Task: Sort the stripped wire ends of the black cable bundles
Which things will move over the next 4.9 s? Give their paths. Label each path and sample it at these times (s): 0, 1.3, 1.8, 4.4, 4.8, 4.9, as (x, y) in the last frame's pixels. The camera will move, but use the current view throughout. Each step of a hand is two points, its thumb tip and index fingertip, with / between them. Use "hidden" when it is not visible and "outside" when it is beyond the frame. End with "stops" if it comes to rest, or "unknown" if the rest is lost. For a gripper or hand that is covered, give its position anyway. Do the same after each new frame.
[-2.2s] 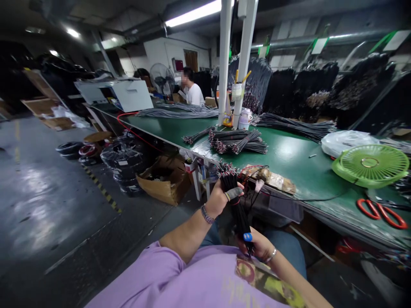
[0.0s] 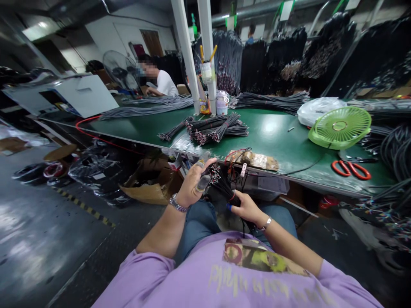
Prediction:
black cable bundle with stripped ends: (225, 190) (242, 181) (260, 173) (174, 178) (175, 211) (180, 209)
right hand: (230, 206)/(228, 200) (231, 181)/(231, 177) (254, 160)/(252, 162) (201, 230)/(198, 218) (195, 236)/(187, 216) (199, 230)/(193, 208)

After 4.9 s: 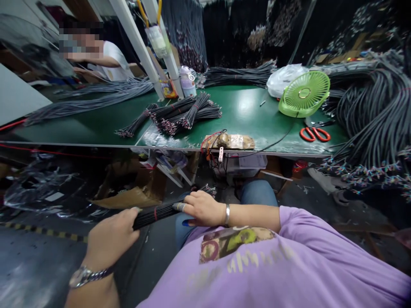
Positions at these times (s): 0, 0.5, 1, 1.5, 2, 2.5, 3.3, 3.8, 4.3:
black cable bundle with stripped ends: (161, 212) (189, 188) (192, 175) (195, 177) (194, 173) (200, 171) (211, 174) (210, 172) (207, 174)
left hand: (131, 223)/(136, 217) (165, 186)/(178, 175) (189, 184)/(187, 168) (200, 171)/(200, 163) (206, 168)/(202, 167) (202, 176)/(196, 161) (224, 180)/(223, 172) (223, 177)/(222, 172) (218, 174)/(216, 171)
right hand: (186, 226)/(175, 207) (204, 198)/(202, 195) (205, 187)/(201, 181) (210, 187)/(204, 179) (207, 188)/(202, 180) (209, 191)/(204, 182) (220, 173)/(219, 171) (221, 169)/(219, 168) (223, 171)/(223, 171)

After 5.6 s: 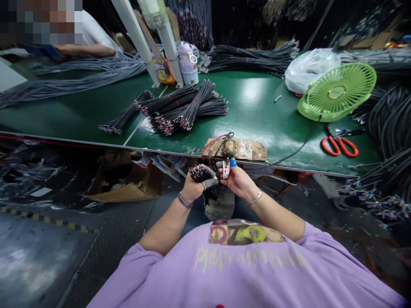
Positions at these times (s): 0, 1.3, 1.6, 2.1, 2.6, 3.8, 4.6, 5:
black cable bundle with stripped ends: (205, 180) (210, 189) (212, 190) (209, 193) (207, 193) (208, 182) (209, 190) (209, 189)
left hand: (218, 181)/(213, 176) (224, 194)/(219, 190) (228, 198)/(224, 193) (225, 195)/(221, 194) (224, 195)/(221, 191) (222, 181)/(216, 175) (223, 191)/(220, 186) (224, 193)/(219, 189)
right hand: (230, 157)/(222, 167) (230, 177)/(228, 183) (224, 190)/(224, 185) (224, 192)/(223, 188) (227, 189)/(224, 188) (232, 156)/(224, 164) (231, 175)/(226, 182) (230, 184)/(229, 185)

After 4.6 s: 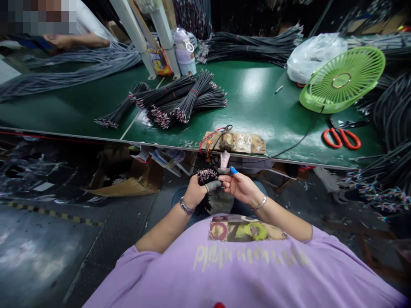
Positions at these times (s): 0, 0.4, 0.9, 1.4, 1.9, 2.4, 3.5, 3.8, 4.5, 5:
black cable bundle with stripped ends: (206, 183) (206, 182) (209, 185) (208, 185) (206, 186) (205, 185) (205, 177) stops
left hand: (221, 185)/(218, 180) (221, 186)/(217, 182) (224, 190)/(222, 184) (223, 188)/(221, 183) (223, 187)/(221, 184) (220, 188)/(217, 182) (221, 178)/(216, 172) (218, 180)/(214, 175) (218, 175)/(212, 170) (218, 174)/(212, 169)
right hand: (229, 169)/(224, 175) (227, 178)/(227, 178) (221, 184)/(222, 182) (228, 177)/(225, 179) (226, 182)/(224, 179) (225, 173)/(226, 175) (233, 150)/(221, 161) (227, 162)/(223, 173) (228, 152)/(222, 162) (228, 152)/(221, 161)

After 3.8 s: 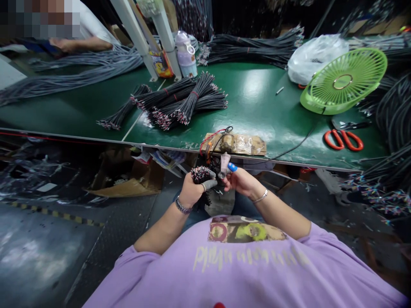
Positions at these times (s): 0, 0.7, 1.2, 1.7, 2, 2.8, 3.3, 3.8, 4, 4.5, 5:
left hand: (218, 182)/(215, 177) (218, 177)/(213, 171) (218, 176)/(213, 170) (220, 177)/(216, 171) (220, 179)/(215, 173) (224, 191)/(223, 179) (222, 185)/(217, 180) (216, 186)/(213, 181) stops
right hand: (228, 163)/(223, 175) (228, 153)/(222, 163) (228, 153)/(221, 162) (227, 153)/(221, 159) (233, 156)/(223, 164) (216, 184)/(219, 179) (220, 182)/(223, 181) (225, 178)/(224, 180) (225, 179)/(224, 181) (225, 179)/(224, 181) (222, 186)/(222, 181)

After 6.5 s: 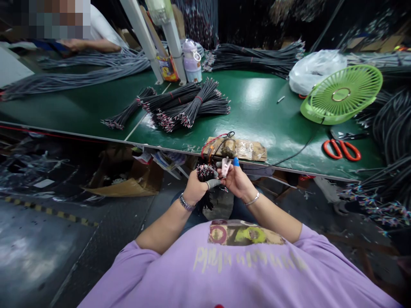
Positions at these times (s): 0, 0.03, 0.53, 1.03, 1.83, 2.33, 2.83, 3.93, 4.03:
left hand: (222, 181)/(216, 176) (222, 181)/(216, 177) (219, 186)/(215, 183) (223, 192)/(219, 180) (220, 188)/(214, 184) stops
right hand: (234, 157)/(221, 165) (235, 157)/(221, 165) (227, 179)/(225, 184) (215, 186)/(219, 183) (227, 180)/(224, 181) (225, 186)/(222, 183) (222, 191)/(224, 187) (225, 187)/(222, 184) (225, 185)/(223, 183)

